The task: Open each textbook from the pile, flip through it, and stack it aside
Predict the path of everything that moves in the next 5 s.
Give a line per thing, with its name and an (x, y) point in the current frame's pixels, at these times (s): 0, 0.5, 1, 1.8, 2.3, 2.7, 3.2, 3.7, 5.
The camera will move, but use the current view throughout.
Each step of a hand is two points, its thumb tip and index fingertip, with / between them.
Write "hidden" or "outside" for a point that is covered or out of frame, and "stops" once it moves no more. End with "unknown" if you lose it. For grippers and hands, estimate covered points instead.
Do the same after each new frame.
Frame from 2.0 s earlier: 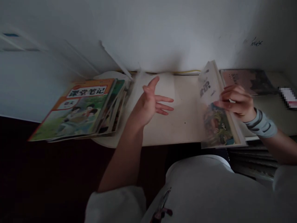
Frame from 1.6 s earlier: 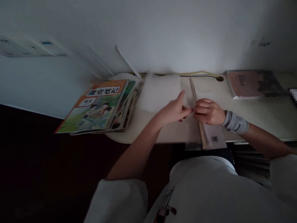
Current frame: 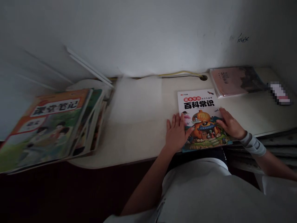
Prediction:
right hand: (217, 121)/(218, 109) (225, 109)/(224, 103) (234, 94)/(233, 93) (222, 110)/(222, 101) (218, 119)/(219, 107) (221, 116)/(219, 109) (222, 116)/(221, 107) (222, 117)/(221, 105) (202, 129)/(200, 107)

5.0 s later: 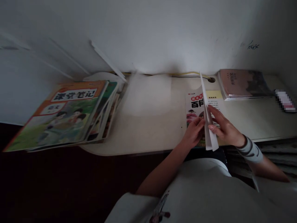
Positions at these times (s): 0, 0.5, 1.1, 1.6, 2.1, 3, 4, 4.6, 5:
white encyclopedia book with orange cartoon house: (207, 118) (208, 118) (208, 118) (211, 115) (211, 116) (206, 121) (196, 120) stops
clear plastic book cover: (174, 121) (174, 121) (174, 121) (174, 121) (174, 121) (172, 121) (167, 121) (163, 121) (161, 121)
left hand: (206, 121)/(205, 124) (208, 125)/(206, 127) (214, 133)/(216, 128) (210, 116)/(211, 118) (211, 118)/(211, 119) (173, 123)/(163, 111) (162, 123)/(165, 115) (156, 129)/(157, 130) (161, 140)/(162, 126)
right hand: (210, 127)/(209, 106) (210, 105)/(209, 94) (225, 119)/(228, 108) (218, 129)/(213, 107) (218, 130)/(213, 109) (181, 118)/(178, 112) (183, 152)/(175, 148) (180, 146)/(177, 140) (171, 156)/(163, 151)

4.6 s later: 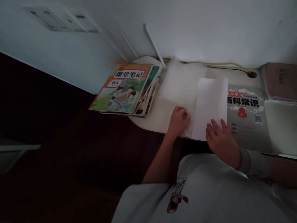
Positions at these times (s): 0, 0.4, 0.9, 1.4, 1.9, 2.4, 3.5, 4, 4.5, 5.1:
white encyclopedia book with orange cartoon house: (228, 116) (226, 115) (224, 116) (224, 115) (223, 116) (221, 116) (221, 117) (217, 115) (238, 116) (239, 115)
clear plastic book cover: (196, 110) (194, 109) (197, 109) (197, 111) (197, 111) (197, 111) (197, 111) (191, 113) (262, 113) (258, 114)
left hand: (186, 116)/(187, 117) (189, 126)/(192, 114) (189, 121)/(191, 122) (218, 143)/(225, 134) (216, 143)/(223, 136) (209, 142)/(217, 133) (222, 129)/(214, 113) (166, 116)/(165, 119) (246, 102)/(246, 90) (242, 89)/(237, 82)
right hand: (208, 137)/(205, 130) (198, 144)/(191, 137) (211, 82)/(213, 76) (212, 86)/(212, 80) (208, 88)/(207, 83) (207, 88)/(207, 81) (201, 92)/(207, 84) (203, 91)/(207, 84) (295, 77)/(263, 73) (265, 118)/(267, 103)

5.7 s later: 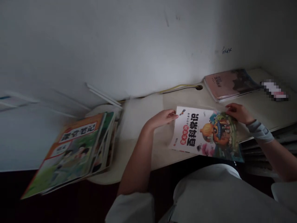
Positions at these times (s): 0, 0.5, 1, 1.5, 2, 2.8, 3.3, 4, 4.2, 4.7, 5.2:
white encyclopedia book with orange cartoon house: (205, 132) (207, 130) (203, 131) (203, 130) (202, 131) (201, 132) (199, 133) (198, 130) stops
clear plastic book cover: (206, 126) (207, 126) (202, 126) (202, 125) (201, 128) (200, 130) (198, 131) (197, 129) (197, 130) (195, 129) (197, 127)
left hand: (179, 116)/(176, 118) (181, 110)/(179, 114) (174, 111)/(169, 103) (182, 128)/(176, 120) (171, 117)/(171, 116) (170, 116)/(172, 117) (210, 159)/(206, 139) (191, 140)/(185, 126) (193, 140)/(186, 127) (188, 134)/(185, 123) (165, 114)/(161, 108)
right hand: (225, 112)/(225, 109) (228, 111)/(231, 113) (218, 106)/(219, 96) (221, 121)/(222, 111) (218, 109)/(219, 104) (215, 103)/(214, 103) (215, 104)/(214, 103) (215, 102)/(213, 101) (214, 102)/(211, 99) (204, 142)/(201, 126) (214, 107)/(213, 101)

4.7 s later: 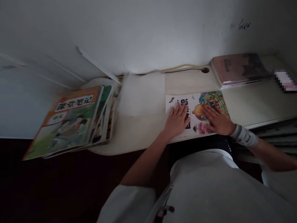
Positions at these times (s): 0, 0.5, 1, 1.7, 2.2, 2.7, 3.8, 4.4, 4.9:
left hand: (188, 118)/(186, 108) (166, 96)/(163, 89) (165, 95)/(163, 88) (167, 90)/(163, 81) (163, 95)/(163, 96) (172, 96)/(172, 94) (188, 95)/(190, 98) (187, 95)/(183, 96) (194, 93)/(186, 101)
right hand: (204, 127)/(203, 111) (217, 94)/(217, 89) (219, 93)/(220, 86) (224, 86)/(223, 83) (227, 87)/(226, 87) unknown

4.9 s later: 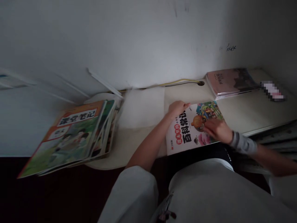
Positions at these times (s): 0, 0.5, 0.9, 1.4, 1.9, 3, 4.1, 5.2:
white encyclopedia book with orange cartoon house: (197, 127) (209, 125) (235, 90) (234, 80) (230, 84) (232, 82) stops
clear plastic book cover: (197, 127) (209, 125) (235, 90) (234, 80) (230, 84) (232, 82) stops
clear plastic book cover: (142, 108) (142, 108) (142, 108) (142, 108) (142, 108) (142, 108) (158, 112) (173, 121)
left hand: (191, 103)/(184, 110) (197, 100)/(190, 109) (219, 75)/(215, 82) unknown

